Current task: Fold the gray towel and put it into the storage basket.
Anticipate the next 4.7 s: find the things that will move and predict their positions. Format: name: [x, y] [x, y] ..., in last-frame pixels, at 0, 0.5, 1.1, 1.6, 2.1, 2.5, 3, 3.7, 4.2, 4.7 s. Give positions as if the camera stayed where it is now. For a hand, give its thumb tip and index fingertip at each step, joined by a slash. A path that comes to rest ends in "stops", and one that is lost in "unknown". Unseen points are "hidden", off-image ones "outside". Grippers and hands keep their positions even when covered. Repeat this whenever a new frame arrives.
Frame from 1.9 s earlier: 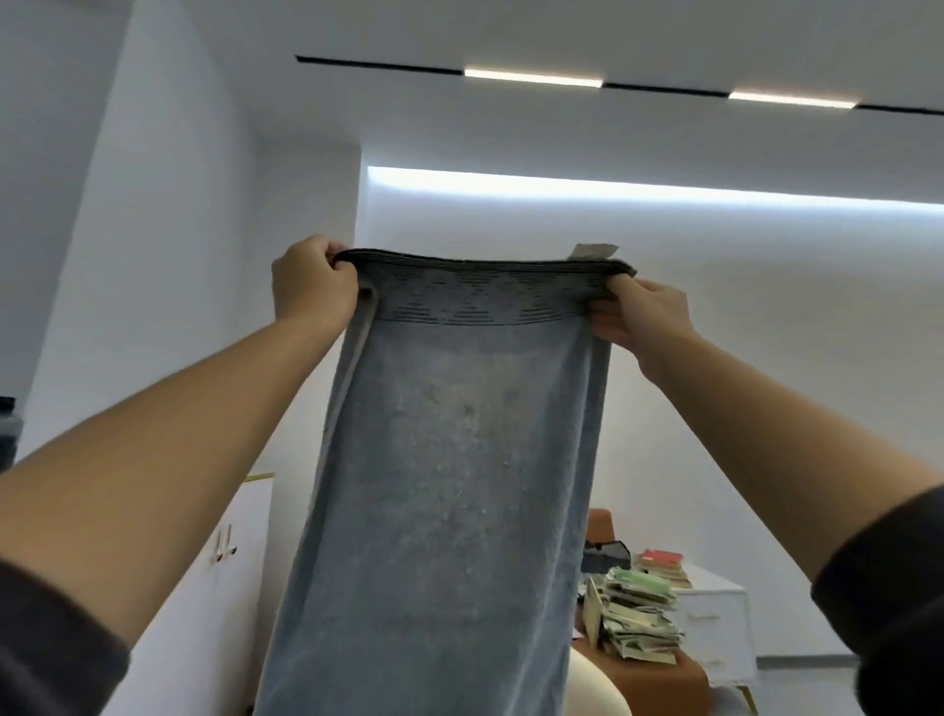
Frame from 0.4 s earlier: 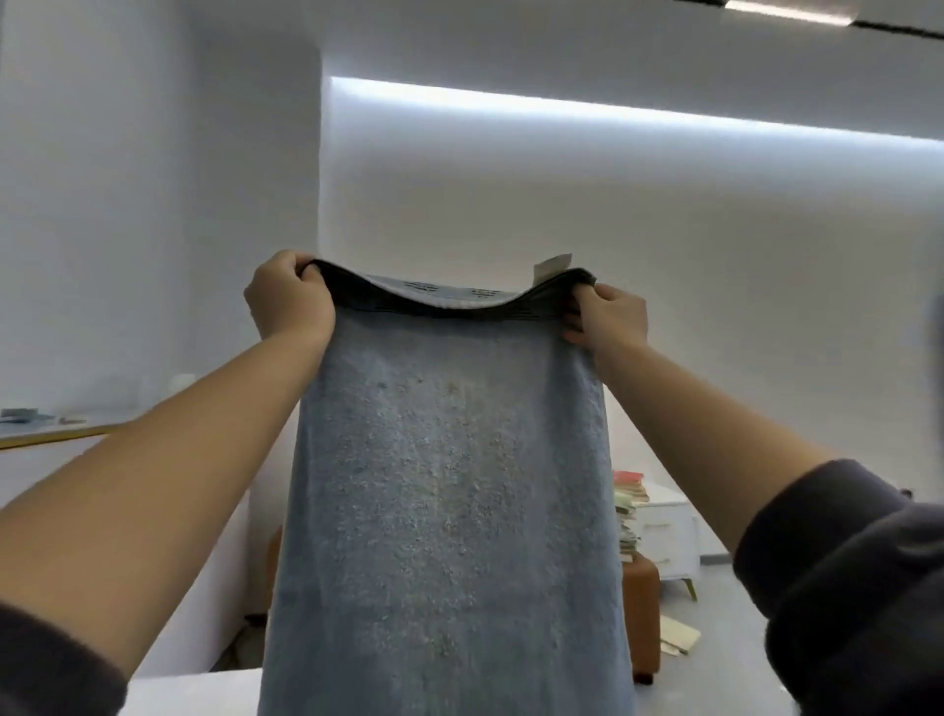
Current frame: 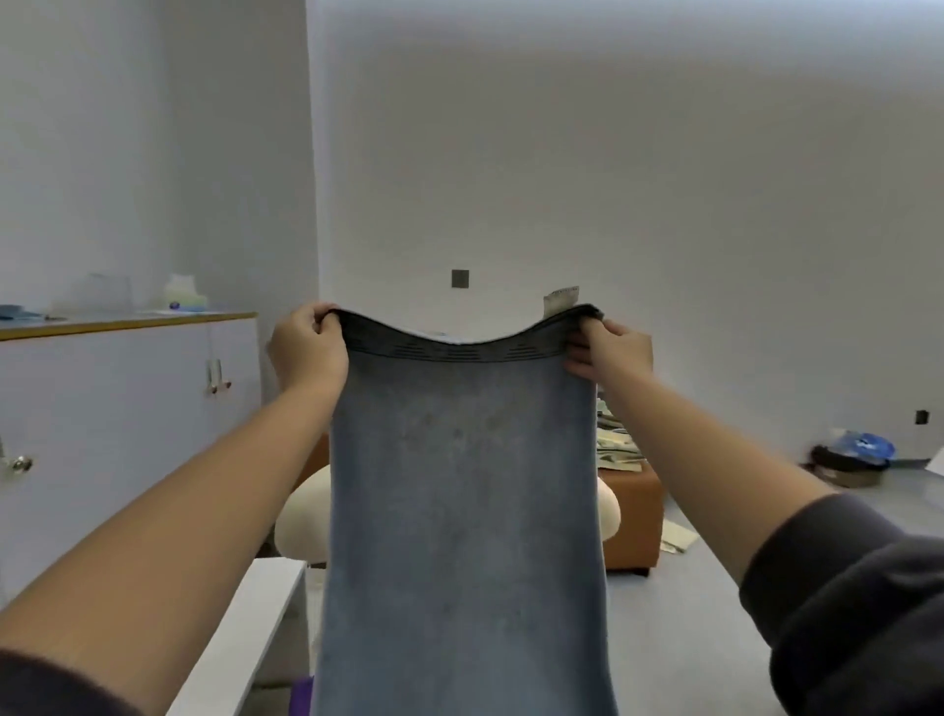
gray towel: [465, 561] outside outside outside outside outside outside outside [468, 686] [472, 568]
left hand: [322, 314]/[333, 304] [314, 533]/[333, 518] outside outside outside outside outside [316, 703]/[339, 658] [337, 582]/[329, 583] [328, 472]/[333, 477]
right hand: [580, 320]/[572, 322] [606, 518]/[592, 517] outside outside outside outside outside [611, 682]/[589, 635] [596, 609]/[598, 616] [615, 453]/[615, 451]

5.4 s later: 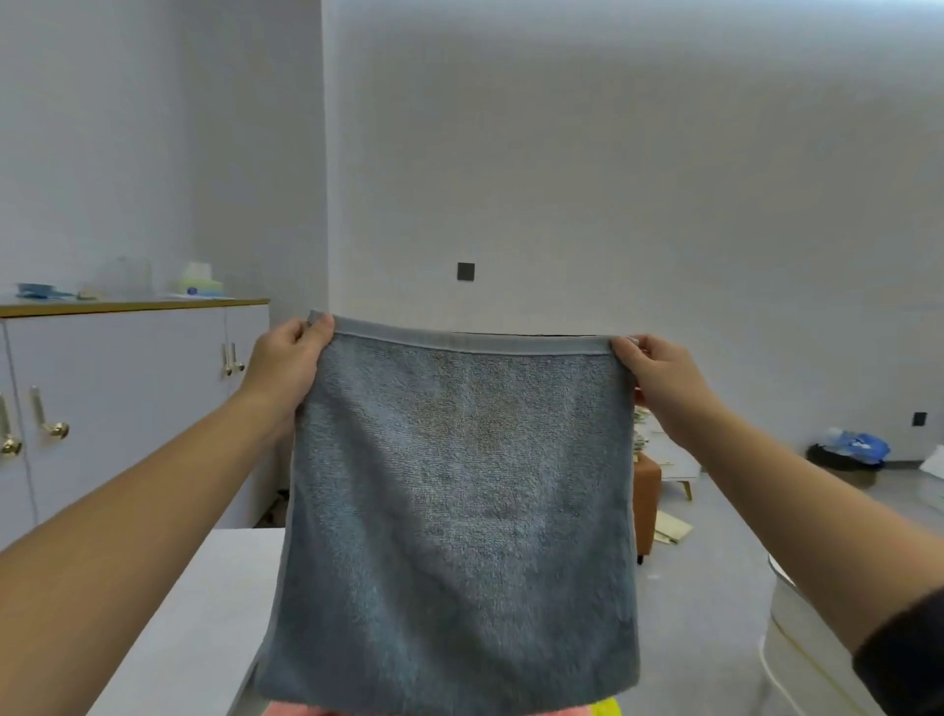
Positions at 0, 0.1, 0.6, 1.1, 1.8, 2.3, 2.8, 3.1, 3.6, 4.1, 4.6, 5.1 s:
gray towel: [460, 520] [469, 511] [466, 493] [480, 537] [479, 504] [463, 496] [475, 630] [467, 700] [468, 644] [464, 671] [464, 669] [461, 643]
left hand: [329, 309]/[339, 340] [330, 324]/[338, 337] [330, 401]/[356, 389] [363, 395]/[346, 400] [336, 336]/[340, 345] [333, 362]/[340, 371] [314, 570]/[326, 580] [311, 666]/[320, 677] [349, 566]/[352, 569] [358, 603]/[353, 623] [366, 604]/[367, 614] [360, 573]/[366, 571]
right hand: [611, 335]/[605, 350] [608, 337]/[605, 350] [601, 347]/[602, 343] [611, 358]/[604, 351] [630, 346]/[628, 358] [613, 371]/[603, 379] [640, 567]/[628, 570] [625, 646]/[613, 648] [586, 568]/[577, 569] [554, 608]/[559, 624] [550, 600]/[540, 610] [561, 580]/[552, 587]

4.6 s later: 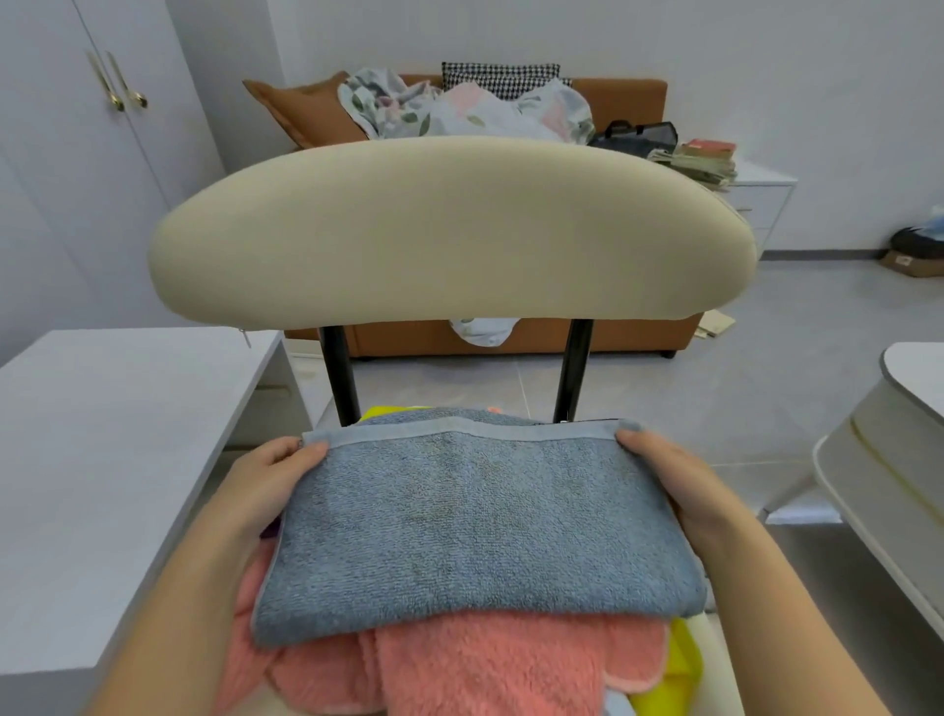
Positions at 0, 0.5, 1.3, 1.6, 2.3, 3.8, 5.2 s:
gray towel: [479, 524] [474, 507] [501, 565] outside [501, 676] [489, 611] [477, 579]
left hand: [329, 439]/[334, 452] [301, 407]/[311, 404] [144, 519]/[157, 485] [111, 570]/[83, 568] [177, 551]/[180, 536] [315, 588]/[322, 576] [223, 499]/[242, 524]
right hand: [611, 436]/[593, 445] [642, 416]/[623, 424] [938, 450]/[788, 382] outside/[933, 480] [797, 519]/[774, 507] [672, 567]/[666, 599] [726, 506]/[719, 542]

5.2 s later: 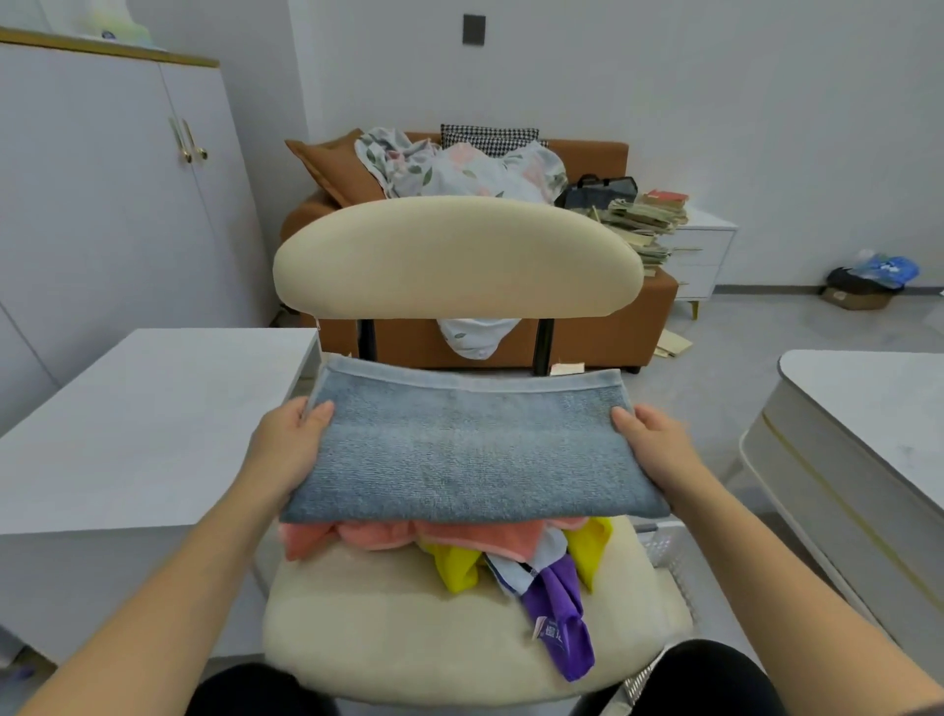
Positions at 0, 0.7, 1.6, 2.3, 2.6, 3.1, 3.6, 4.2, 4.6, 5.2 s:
gray towel: [472, 447] [471, 484] [472, 473] [478, 477] [484, 494] [483, 493] [489, 502] [485, 450] [481, 443] [479, 439]
left hand: [327, 400]/[334, 419] [346, 469]/[350, 469] [478, 396]/[464, 387] [418, 384]/[425, 303] [424, 425]/[411, 385] [421, 471]/[397, 455] [392, 546]/[436, 501] [424, 457]/[430, 462] [437, 419]/[422, 444] [422, 376]/[400, 378]
right hand: [613, 408]/[608, 426] [582, 464]/[573, 475] [554, 498]/[546, 469] [561, 334]/[545, 315] [526, 413]/[521, 405] [546, 471]/[542, 434] [577, 555]/[544, 508] [559, 450]/[552, 466] [534, 425]/[527, 428] [544, 377]/[549, 384]

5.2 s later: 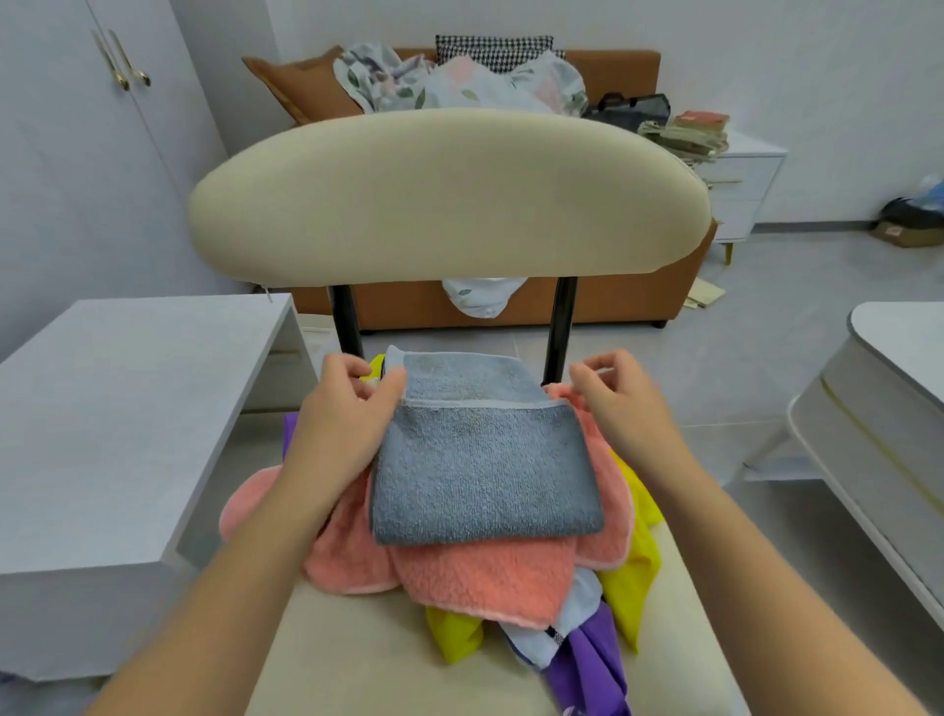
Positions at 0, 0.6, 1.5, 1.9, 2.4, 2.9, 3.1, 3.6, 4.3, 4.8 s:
gray towel: [481, 450] [482, 452] [491, 486] [486, 495] [485, 451] [487, 464] [489, 466] [487, 480] stops
left hand: [401, 367]/[374, 370] [421, 362]/[406, 365] [398, 465]/[448, 433] [399, 522]/[443, 495] [413, 353]/[397, 354] [407, 462]/[414, 459] [429, 473]/[414, 459] [426, 481]/[390, 436] [403, 487]/[403, 501] [384, 563]/[410, 514]
right hand: [568, 363]/[576, 372] [510, 365]/[521, 352] [591, 471]/[566, 450] [583, 514]/[565, 503] [551, 346]/[554, 323] [573, 464]/[564, 482] [576, 462]/[558, 462] [569, 538]/[539, 459] [571, 486]/[546, 485] [614, 532]/[580, 494]

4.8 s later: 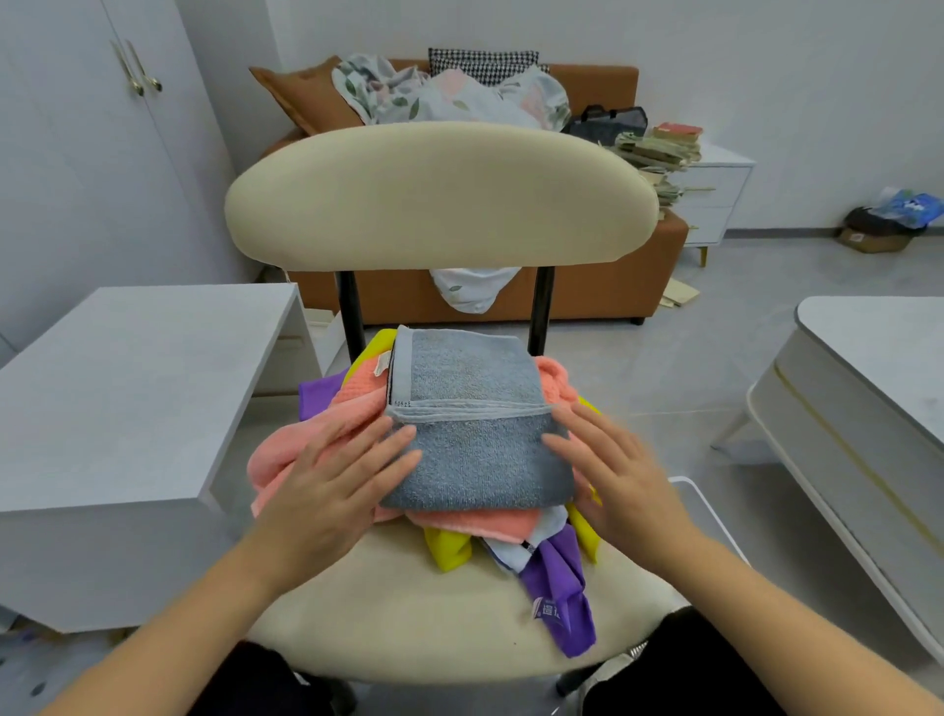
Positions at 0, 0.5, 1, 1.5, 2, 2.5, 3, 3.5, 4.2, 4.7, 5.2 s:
gray towel: [475, 422] [469, 418] [476, 387] [490, 296] [475, 417] [471, 414] [492, 428] [798, 434] [723, 588] [683, 623] [683, 623]
left hand: [392, 484]/[413, 445] [392, 452]/[429, 422] [413, 443]/[429, 381] [406, 296]/[416, 266] [401, 391]/[407, 375] [413, 380]/[405, 403] [513, 443]/[521, 300] [813, 386]/[813, 376] [696, 566]/[686, 542] [671, 609]/[655, 587] [647, 604]/[647, 588]
right hand: [576, 462]/[548, 429] [542, 466]/[516, 425] [549, 388]/[533, 367] [567, 300]/[558, 267] [546, 395]/[535, 377] [541, 394]/[531, 405] [558, 401]/[580, 343] [872, 435]/[789, 419] [746, 582]/[744, 578] unknown

